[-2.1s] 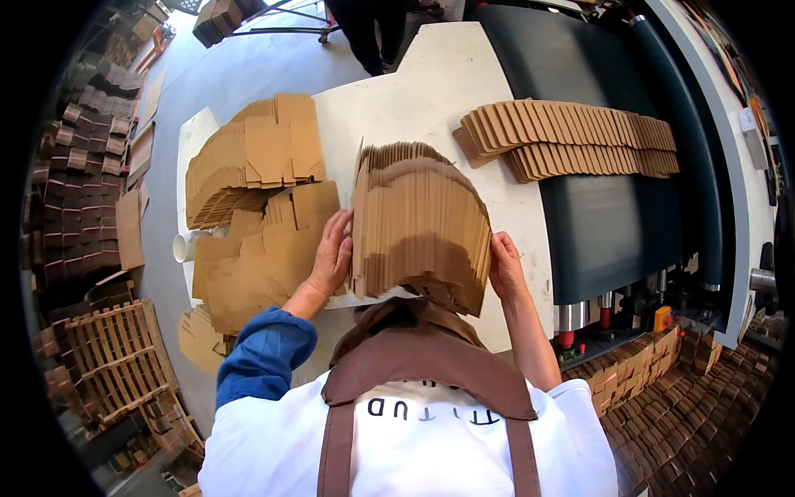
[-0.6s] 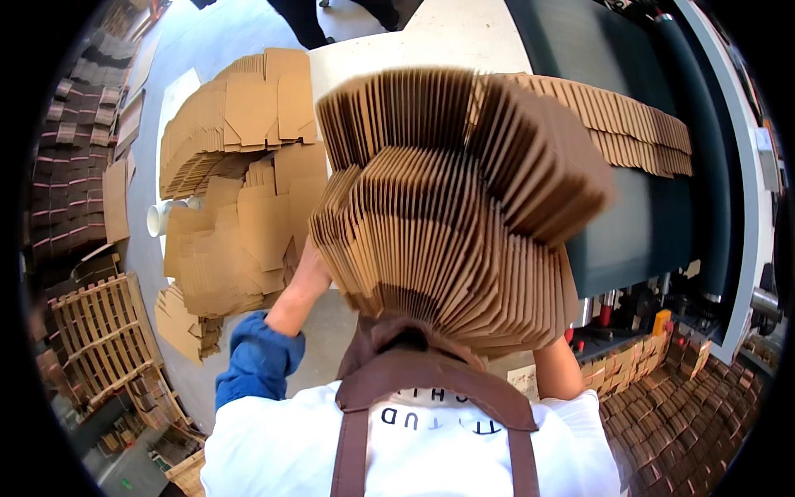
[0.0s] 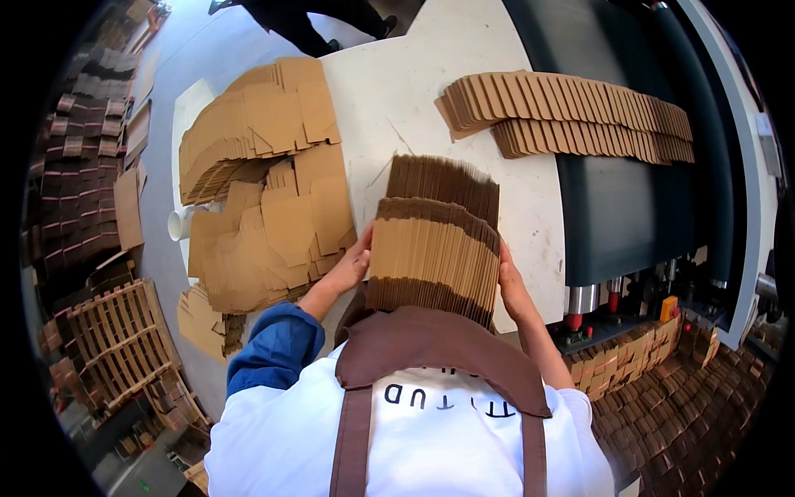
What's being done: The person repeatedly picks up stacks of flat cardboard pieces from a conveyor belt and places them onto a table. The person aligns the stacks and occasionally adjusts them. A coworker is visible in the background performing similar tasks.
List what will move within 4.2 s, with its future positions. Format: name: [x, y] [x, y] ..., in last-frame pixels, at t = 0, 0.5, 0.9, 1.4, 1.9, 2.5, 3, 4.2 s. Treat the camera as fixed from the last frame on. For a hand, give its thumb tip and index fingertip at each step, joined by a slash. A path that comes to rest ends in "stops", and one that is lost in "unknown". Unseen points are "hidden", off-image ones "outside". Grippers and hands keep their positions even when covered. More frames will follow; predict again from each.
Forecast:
thick stack of flat cardboard blanks: [435, 242] [411, 170] [382, 34] [340, 68] [352, 62] [342, 63] stops
stack of flat cardboard blanks: [534, 114] [534, 114] [534, 114] [534, 114] [534, 114] [534, 114] [580, 108] [544, 130]
left hand: [368, 255]/[376, 221] [319, 175]/[343, 154] [290, 34]/[328, 35] [260, 67]/[279, 67] [271, 57]/[263, 50] [503, 144]/[497, 149] [510, 129]/[502, 121] [545, 182]/[523, 108]
right hand: [506, 262]/[499, 235] [505, 172]/[474, 168] [463, 11]/[436, 35] [391, 25]/[408, 35] [413, 50]/[421, 49] [516, 205]/[511, 205] [600, 162]/[611, 154] [561, 199]/[573, 174]

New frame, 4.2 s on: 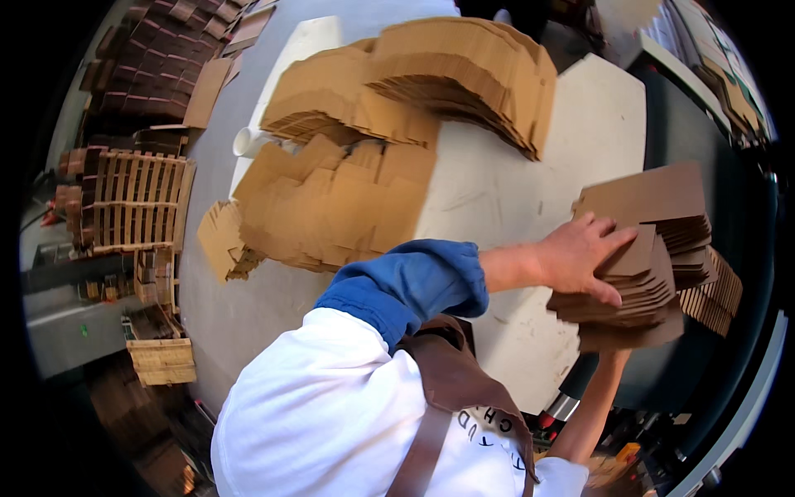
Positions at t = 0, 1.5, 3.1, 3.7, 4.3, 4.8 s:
stack of flat cardboard blanks: [634, 261] [536, 263] [509, 257] [508, 248] [484, 245] [502, 256]
left hand: [607, 306]/[627, 227] [570, 230]/[569, 251] [496, 259]/[509, 224] [613, 288]/[626, 276] [613, 245]/[621, 255] [629, 305]/[635, 294]
right hand: [605, 315]/[627, 298] [534, 309]/[550, 286] [544, 301]/[516, 278] [537, 288]/[569, 281] [485, 312]/[525, 304] [551, 311]/[556, 306]

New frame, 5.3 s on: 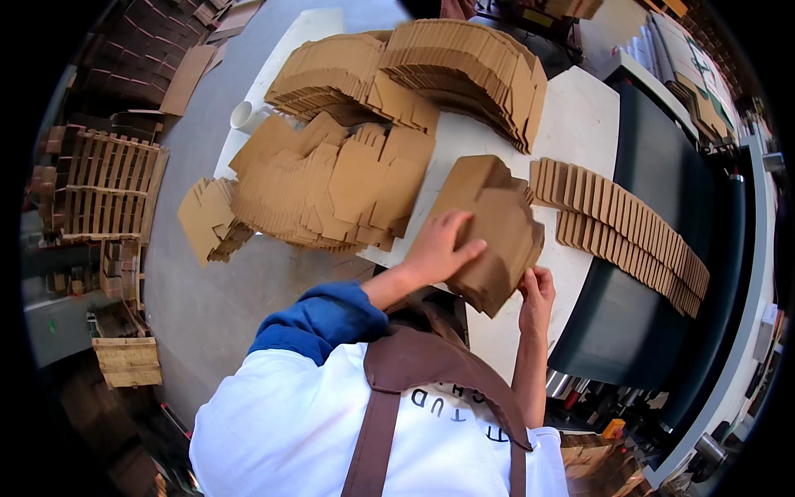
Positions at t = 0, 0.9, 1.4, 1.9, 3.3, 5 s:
stack of flat cardboard blanks: [491, 234] [419, 207] stops
cardboard bundle tied with pink straps: hidden outside [460, 78] [460, 167] [531, 496] [548, 462]
left hand: [479, 244]/[467, 214] [335, 24]/[360, 31] [289, 13]/[328, 10] [375, 76]/[420, 104] [587, 496]/outside outside
right hand: [534, 268]/[526, 272] [593, 156]/[576, 158] [675, 27]/[642, 21] [598, 388]/[630, 308] outside [588, 467]/[588, 463]

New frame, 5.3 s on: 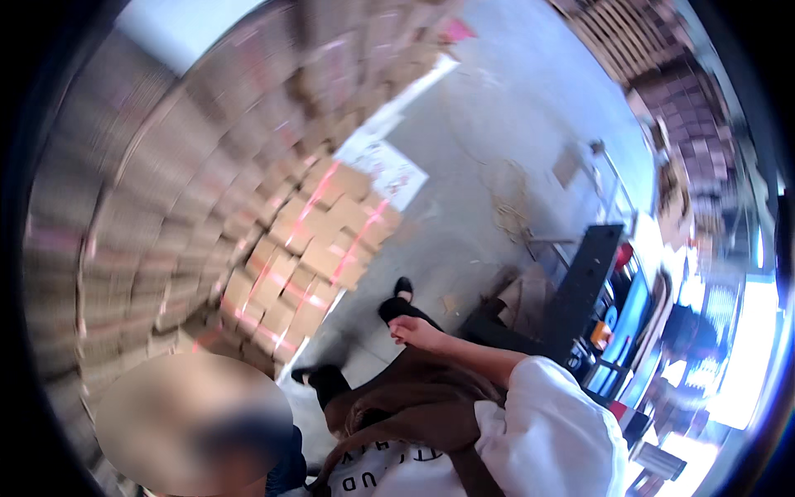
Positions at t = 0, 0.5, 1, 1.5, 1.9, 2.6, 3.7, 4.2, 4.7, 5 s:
stack of flat cardboard blanks: [669, 294] [669, 294] [669, 294] [669, 294] [669, 294] [658, 292] [666, 331] [680, 268] [676, 236] [669, 240]
right hand: [392, 327]/[388, 325] [523, 200]/[513, 200] [605, 190]/[596, 193] [661, 252]/[655, 249] [639, 328]/[636, 323] [635, 335]/[634, 331] [648, 336]/[644, 336] [664, 284]/[657, 291] [667, 238]/[654, 247] [657, 243]/[642, 244]

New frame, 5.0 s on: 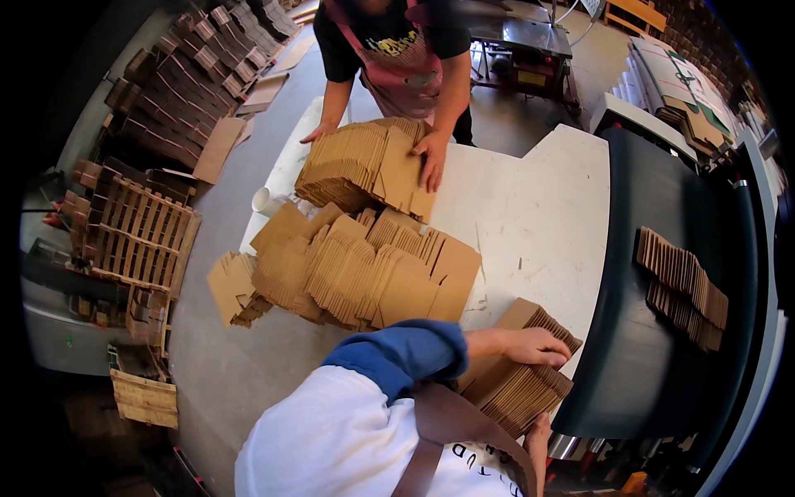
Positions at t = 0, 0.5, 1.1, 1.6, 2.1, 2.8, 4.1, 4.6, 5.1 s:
stack of flat cardboard blanks: [522, 370] [523, 365] [523, 359] [526, 361] [526, 342] [523, 351] [519, 362] [511, 200] [343, 155]
left hand: [553, 365]/[561, 355] [497, 369]/[510, 342] [521, 378]/[536, 352] [536, 386]/[553, 370] [621, 393]/[622, 397] [610, 401]/[616, 394] [496, 363]/[501, 342] [471, 206]/[477, 178] [314, 149]/[327, 154]
right hand: [540, 413]/[534, 402] [552, 407]/[534, 392] [544, 396]/[528, 381] [523, 384]/[556, 379] [517, 399]/[539, 396] [533, 400]/[550, 394] [539, 397]/[541, 380] [531, 229]/[537, 216] [351, 165]/[374, 159]

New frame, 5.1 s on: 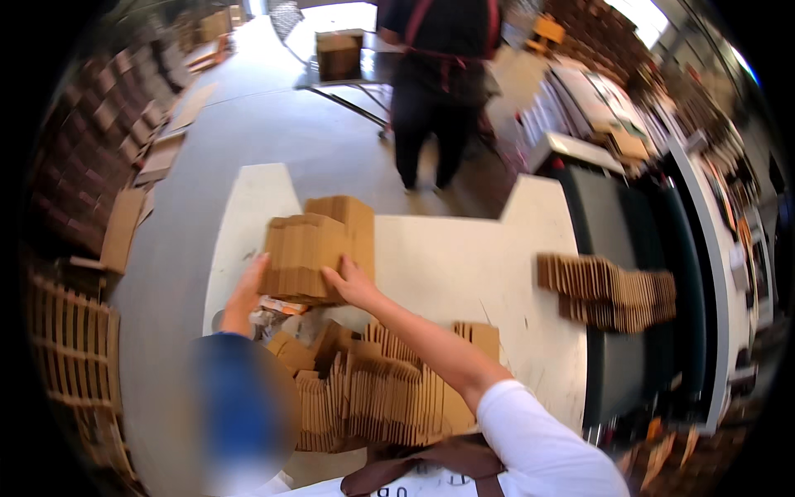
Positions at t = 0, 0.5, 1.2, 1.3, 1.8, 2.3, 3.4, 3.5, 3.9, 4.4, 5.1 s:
stack of flat cardboard blanks: [317, 251] [358, 259] stops
stack of flat cardboard blanks: [604, 292] [604, 292] [557, 296] [555, 297] [564, 297] [611, 279] [538, 402] [544, 401] [539, 408] [532, 380] [530, 391]
left hand: [283, 250]/[294, 251] [414, 270]/[416, 256] [541, 302]/[528, 303] [543, 300]/[531, 302] [565, 302]/[557, 293] [619, 324]/[629, 280] [554, 416]/[556, 390] [566, 417]/[573, 390] [561, 438]/[576, 420] [629, 435]/[632, 429] [632, 395]/[636, 404]
right hand: [341, 268]/[359, 253] [487, 293]/[475, 291] [632, 323]/[628, 326] [635, 321]/[631, 322] [669, 313]/[666, 307] [642, 312]/[639, 300] [588, 415]/[572, 404] [596, 415]/[573, 405] [582, 432]/[569, 429] [559, 428]/[563, 422] [550, 438]/[564, 430]

